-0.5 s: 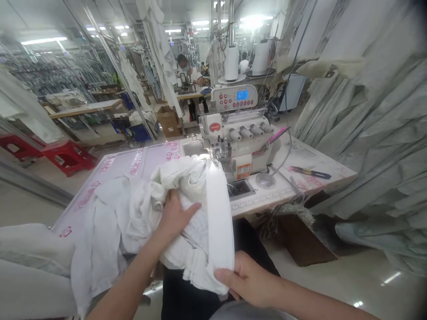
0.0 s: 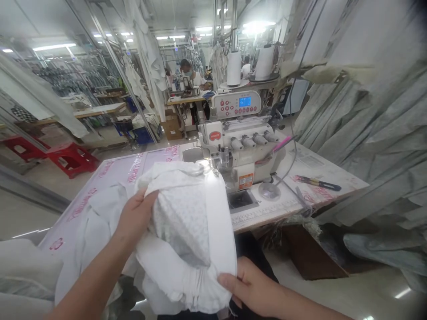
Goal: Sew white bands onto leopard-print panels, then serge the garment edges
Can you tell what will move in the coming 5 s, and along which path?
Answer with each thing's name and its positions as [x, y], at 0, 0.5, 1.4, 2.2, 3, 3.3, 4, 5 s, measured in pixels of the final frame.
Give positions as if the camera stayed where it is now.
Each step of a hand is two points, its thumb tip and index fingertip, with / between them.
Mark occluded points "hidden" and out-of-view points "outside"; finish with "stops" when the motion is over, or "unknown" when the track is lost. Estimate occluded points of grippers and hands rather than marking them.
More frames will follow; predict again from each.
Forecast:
white leopard-print garment with band: [177, 231] [177, 209] [173, 246] [177, 241] [181, 204] [179, 200] [176, 227] [171, 203]
right hand: [219, 277]/[235, 301] [214, 215]/[229, 232] [207, 278]/[216, 285] [220, 310]/outside [212, 205]/[222, 218] [214, 197]/[221, 206] [222, 291]/[235, 313] [211, 209]/[224, 223]

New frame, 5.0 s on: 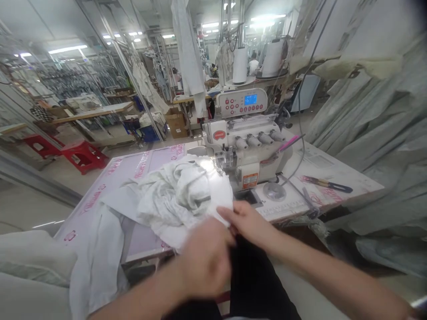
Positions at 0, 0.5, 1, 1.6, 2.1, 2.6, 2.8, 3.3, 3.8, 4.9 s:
white leopard-print garment with band: [175, 200] [175, 196] [174, 210] [174, 206] [186, 210] [158, 222] [163, 221] [179, 227] [183, 201] [177, 225]
right hand: [215, 207]/[227, 221] [220, 173]/[229, 185] [217, 215]/[224, 232] [219, 214]/[218, 222] [235, 299]/[231, 288] [200, 291]/[219, 295] [207, 281]/[223, 298] [217, 281]/[236, 300] [217, 229]/[233, 248] [220, 299]/outside

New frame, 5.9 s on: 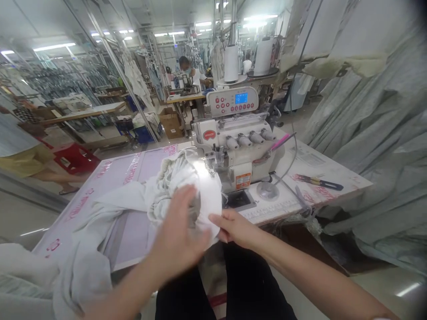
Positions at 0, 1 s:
white leopard-print garment with band: [173, 191] [145, 198]
left hand: [201, 214]/[194, 187] [174, 201]/[179, 189]

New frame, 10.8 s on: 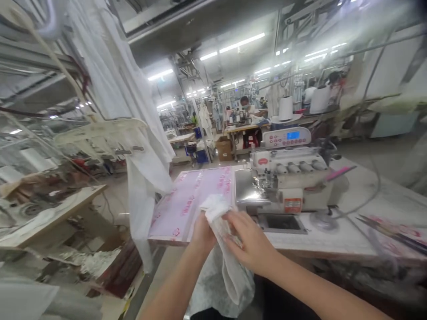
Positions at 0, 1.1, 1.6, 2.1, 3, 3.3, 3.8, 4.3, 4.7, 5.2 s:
white leopard-print garment with band: [225, 258] [230, 274] [231, 282] [231, 289] [246, 286] [239, 287] [234, 283] stops
black and gold thread snips: [394, 234] [394, 234] [394, 234] [394, 234] [350, 248] [278, 278] [270, 275] [269, 277] [271, 274] [270, 280]
right hand: [227, 236]/[220, 221] [258, 228]/[264, 239] unknown

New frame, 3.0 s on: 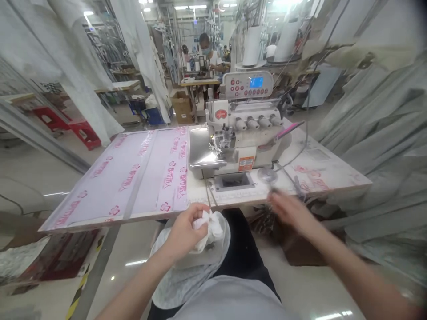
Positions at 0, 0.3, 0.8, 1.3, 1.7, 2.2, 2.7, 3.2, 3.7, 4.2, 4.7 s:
white leopard-print garment with band: [193, 258] [186, 260] [180, 258] [181, 258] [182, 257] [181, 259] [185, 263] [186, 260] [183, 261] [179, 260] [193, 251]
black and gold thread snips: [284, 199] [224, 245] [217, 245] [216, 247] [218, 243] [216, 249] [217, 229] [227, 234] [219, 245] [205, 234] [225, 215]
left hand: [205, 224]/[209, 211] [200, 228]/[204, 211] [198, 231]/[203, 214] [199, 230]/[202, 213] [203, 233]/[205, 214] [199, 232]/[201, 215] [197, 242]/[203, 234] [203, 238]/[209, 229] [200, 242]/[204, 229] [178, 226]/[185, 219] [177, 259]/[184, 240]
right hand: [274, 196]/[269, 204] [221, 229]/[217, 253] [215, 228]/[213, 252] [214, 229]/[211, 252] [218, 226]/[215, 246] [215, 236]/[214, 257] [211, 233]/[225, 234] [225, 231]/[227, 243] [222, 228]/[226, 252] [201, 248]/[197, 229] [217, 230]/[216, 220]

